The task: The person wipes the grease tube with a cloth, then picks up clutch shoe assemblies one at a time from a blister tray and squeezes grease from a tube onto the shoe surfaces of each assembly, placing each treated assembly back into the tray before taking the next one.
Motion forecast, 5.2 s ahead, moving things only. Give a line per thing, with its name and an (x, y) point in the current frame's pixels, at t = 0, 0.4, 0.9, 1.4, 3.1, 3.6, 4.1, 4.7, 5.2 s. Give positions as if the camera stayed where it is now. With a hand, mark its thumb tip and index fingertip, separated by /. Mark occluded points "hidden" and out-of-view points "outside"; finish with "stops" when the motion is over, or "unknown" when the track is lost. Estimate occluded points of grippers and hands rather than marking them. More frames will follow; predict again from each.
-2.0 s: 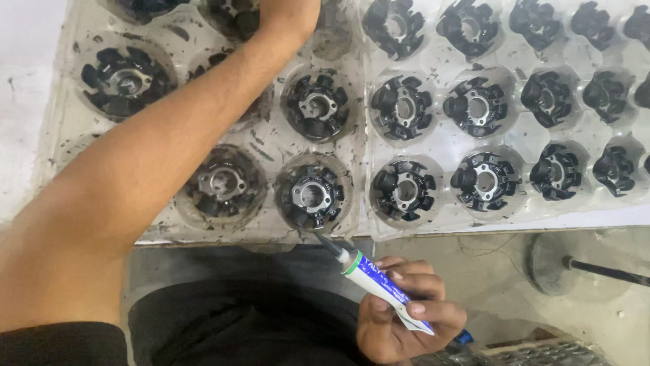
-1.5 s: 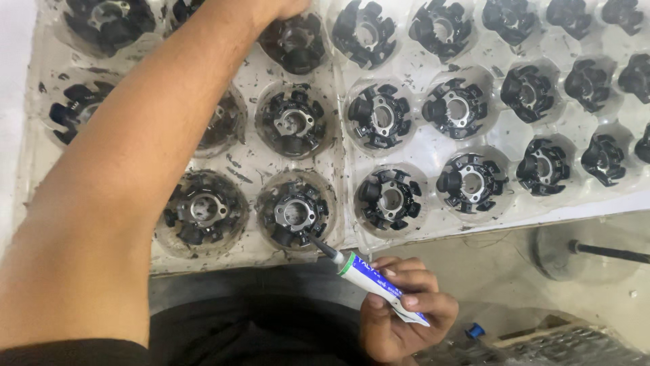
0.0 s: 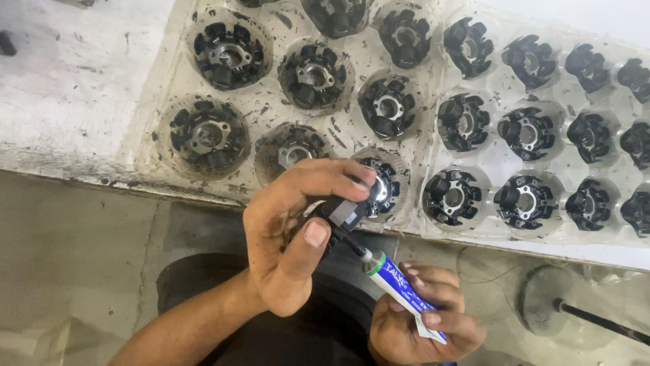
blue and white grease tube: (399, 289) (396, 289) (398, 288) (412, 274) (421, 268) (422, 278) (424, 269) (382, 278) (384, 288)
black round clutch shoe assembly: (333, 216) (334, 217) (332, 211) (319, 205) outside stops
black round clutch shoe assembly: hidden hidden hidden hidden hidden hidden hidden (284, 196) (305, 230)
left hand: (318, 227)/(348, 194) (321, 221)/(351, 191) (312, 209)/(343, 189) (275, 190)/(314, 162) unknown
right hand: (402, 282)/(438, 308) (399, 284)/(435, 307) (405, 282)/(439, 307) (411, 275)/(452, 297) (427, 279)/(452, 282) (430, 286)/(452, 288) (428, 279)/(450, 280) (378, 285)/(416, 295) (377, 291)/(417, 308)

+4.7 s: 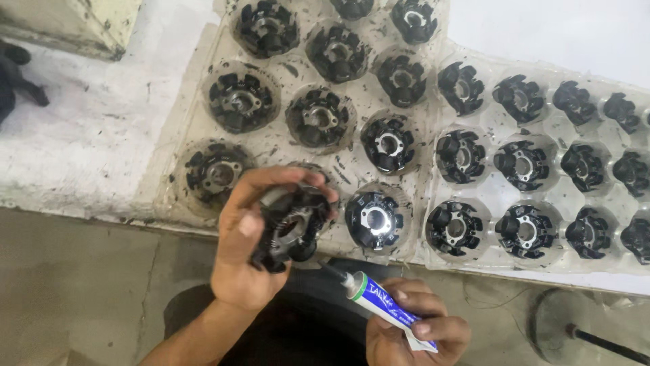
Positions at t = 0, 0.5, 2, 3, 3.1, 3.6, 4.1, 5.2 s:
blue and white grease tube: (386, 306) (388, 316) (401, 310) (428, 300) (423, 296) (391, 309) (401, 299) (375, 262)
black round clutch shoe assembly: (290, 228) (306, 267) (308, 242) (304, 67) (306, 56) outside outside outside
black round clutch shoe assembly: hidden hidden hidden hidden hidden hidden outside (290, 198)
left hand: (248, 219)/(294, 178) (302, 279)/(328, 230) (270, 217)/(313, 197) (260, 24)/(295, 37) unknown
right hand: (382, 313)/(420, 323) (382, 319)/(422, 336) (404, 303)/(443, 330) (423, 303)/(456, 320) (418, 301)/(451, 318) (383, 313)/(417, 320) (413, 308)/(434, 312) (370, 265)/(403, 272)

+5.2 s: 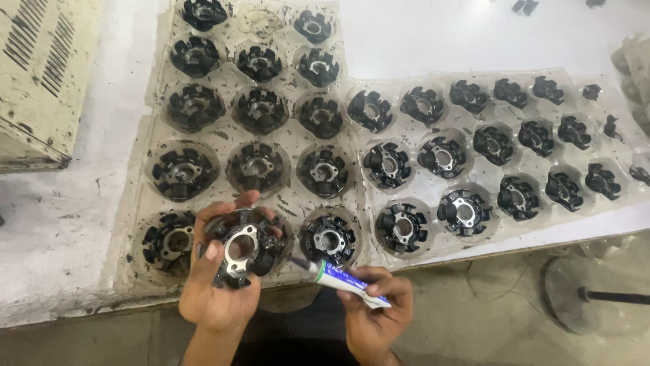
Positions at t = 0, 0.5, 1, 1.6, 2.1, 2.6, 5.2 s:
blue and white grease tube: (347, 284) (362, 299) (370, 316) (370, 314) (370, 314) (374, 314) (357, 293)
black round clutch shoe assembly: (242, 247) (280, 258) (278, 269) (280, 268) (268, 271) (282, 267) hidden
left hand: (215, 242)/(232, 199) (252, 267)/(284, 232) (260, 280)/(290, 246) (258, 275)/(291, 245) (228, 266)/(268, 238) (239, 253)/(274, 227) unknown
right hand: (344, 288)/(375, 286) (359, 301)/(396, 308) (365, 306)/(405, 321) (372, 308)/(404, 322) (368, 309)/(403, 319) (372, 312)/(412, 324) (353, 299)/(374, 306)

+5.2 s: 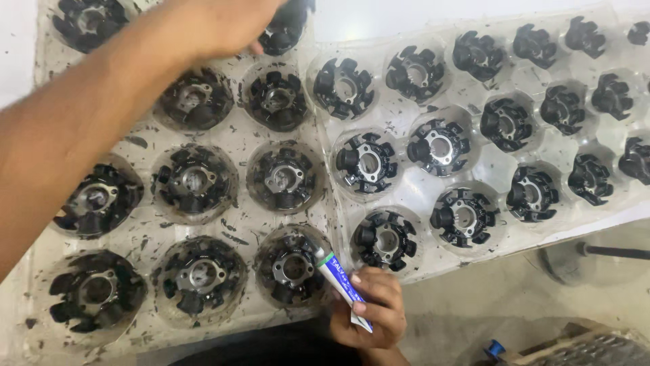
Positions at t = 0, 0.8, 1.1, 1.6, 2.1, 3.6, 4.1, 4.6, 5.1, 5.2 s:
blue and white grease tube: (343, 286) (345, 292) (360, 325) (349, 344) (351, 344) (351, 334) (386, 300) (351, 320) (349, 301) (357, 290)
black round clutch shoe assembly: hidden (198, 267) (196, 321) (209, 333) (215, 315) (244, 289) (213, 195) hidden hidden hidden
right hand: (340, 290)/(362, 302) (352, 306)/(375, 285) (354, 327)/(395, 330) (339, 339)/(384, 359) (350, 337)/(388, 359) (349, 333)/(392, 346) (377, 303)/(416, 314) (344, 321)/(375, 339) (346, 301)/(376, 317) (353, 290)/(385, 302)

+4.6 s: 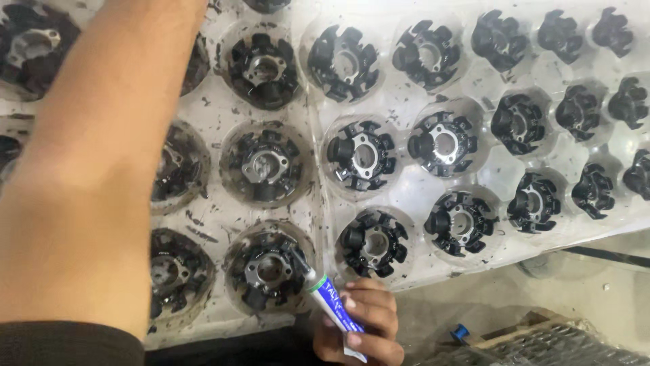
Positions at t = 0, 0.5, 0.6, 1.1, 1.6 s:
blue and white grease tube: (335, 309) (336, 289) (344, 279) (260, 291) outside
right hand: (328, 309)/(359, 330) (332, 289)/(362, 308) (340, 279)/(372, 293) (298, 282)/(293, 260) (224, 325)/(232, 289)

